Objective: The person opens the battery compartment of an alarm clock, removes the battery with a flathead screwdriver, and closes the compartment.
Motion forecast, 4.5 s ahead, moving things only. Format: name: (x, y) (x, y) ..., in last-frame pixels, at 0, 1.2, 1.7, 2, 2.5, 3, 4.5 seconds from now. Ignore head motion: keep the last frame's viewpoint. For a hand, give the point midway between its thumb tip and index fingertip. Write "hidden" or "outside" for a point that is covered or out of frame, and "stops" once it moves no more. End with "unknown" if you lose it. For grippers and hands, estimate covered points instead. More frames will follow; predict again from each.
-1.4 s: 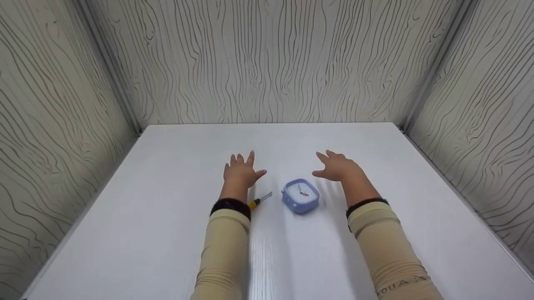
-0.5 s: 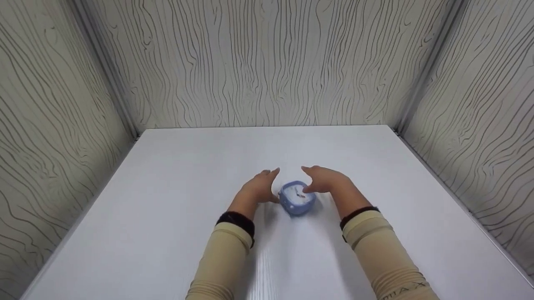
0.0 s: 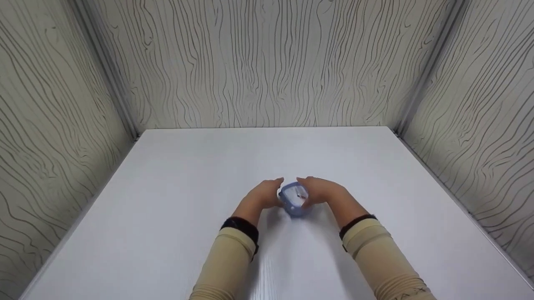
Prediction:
blue alarm clock: (295, 199) (295, 197) (297, 188) (300, 186) (304, 186) (304, 193) (295, 192)
left hand: (291, 199) (292, 202) (294, 193) (295, 192) (298, 187) (299, 195) (293, 186)
right hand: (306, 200) (303, 202) (307, 194) (310, 192) (312, 191) (312, 197) (311, 190)

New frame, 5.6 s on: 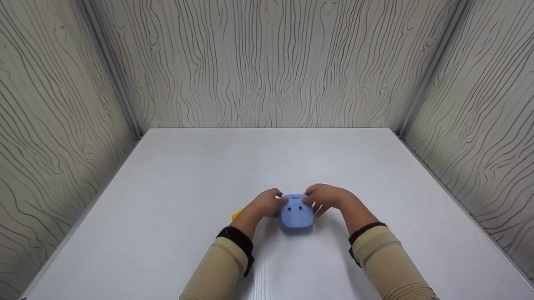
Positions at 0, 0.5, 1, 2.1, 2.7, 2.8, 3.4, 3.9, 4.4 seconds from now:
left hand: (292, 206) (290, 214) (289, 215) (294, 221) stops
right hand: (309, 208) (306, 211) (306, 213) (300, 223) (300, 223) (300, 223) (296, 213) (298, 210) (312, 201)

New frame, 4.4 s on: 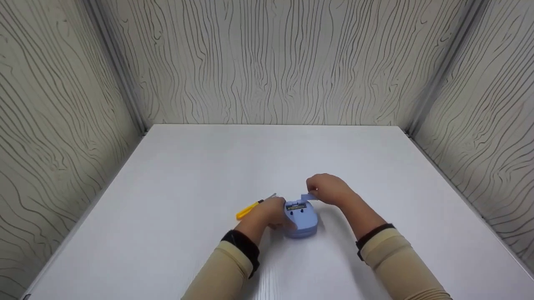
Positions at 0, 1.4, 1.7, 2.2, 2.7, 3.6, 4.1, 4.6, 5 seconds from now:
blue battery cover: (309, 197) (340, 207) (347, 211) hidden hidden hidden hidden hidden hidden
left hand: (297, 224) (297, 224) (298, 224) (298, 226) (290, 213) (259, 216) (259, 215) (258, 210) (258, 205)
right hand: (317, 201) (342, 205) (318, 212) (309, 220) stops

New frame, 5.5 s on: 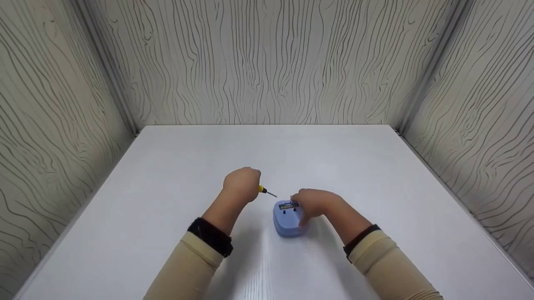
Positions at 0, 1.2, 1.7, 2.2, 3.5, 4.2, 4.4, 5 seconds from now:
yellow-handled screwdriver: (259, 188) (268, 196) (265, 197) (257, 201) (253, 212) (252, 212) (252, 210) (249, 196)
left hand: (260, 196) (270, 202) (268, 205) (259, 211) (259, 225) (258, 226) (257, 224) (250, 205)

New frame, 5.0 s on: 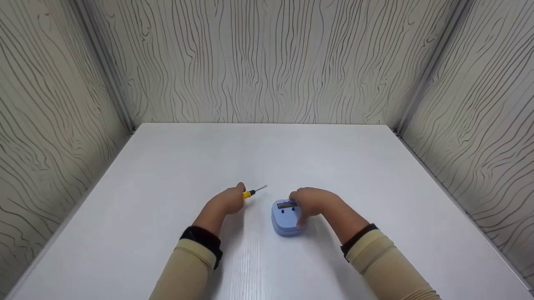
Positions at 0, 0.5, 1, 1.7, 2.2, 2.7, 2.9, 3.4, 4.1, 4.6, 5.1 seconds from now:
left hand: (249, 204) (245, 199) (246, 213) (244, 214) (246, 215) (262, 212) (272, 215) (286, 219) stops
right hand: (300, 220) (300, 220) (300, 220) (300, 220) (300, 220) (300, 220) (300, 220) (300, 220) (296, 216) (286, 215) (287, 214)

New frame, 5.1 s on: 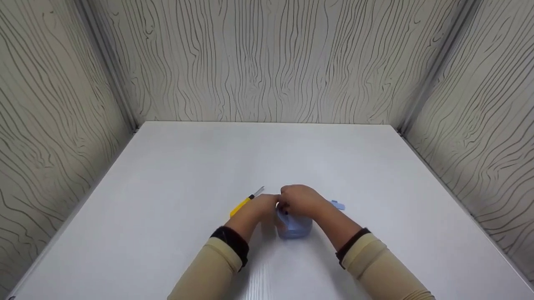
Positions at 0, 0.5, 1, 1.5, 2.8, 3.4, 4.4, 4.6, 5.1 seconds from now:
black and gold battery: (283, 205) (285, 204) (300, 202) (304, 203) (320, 194) stops
right hand: (290, 215) (291, 212) (309, 209) (316, 209) (334, 203) (335, 202) (342, 208) (342, 208) (341, 203)

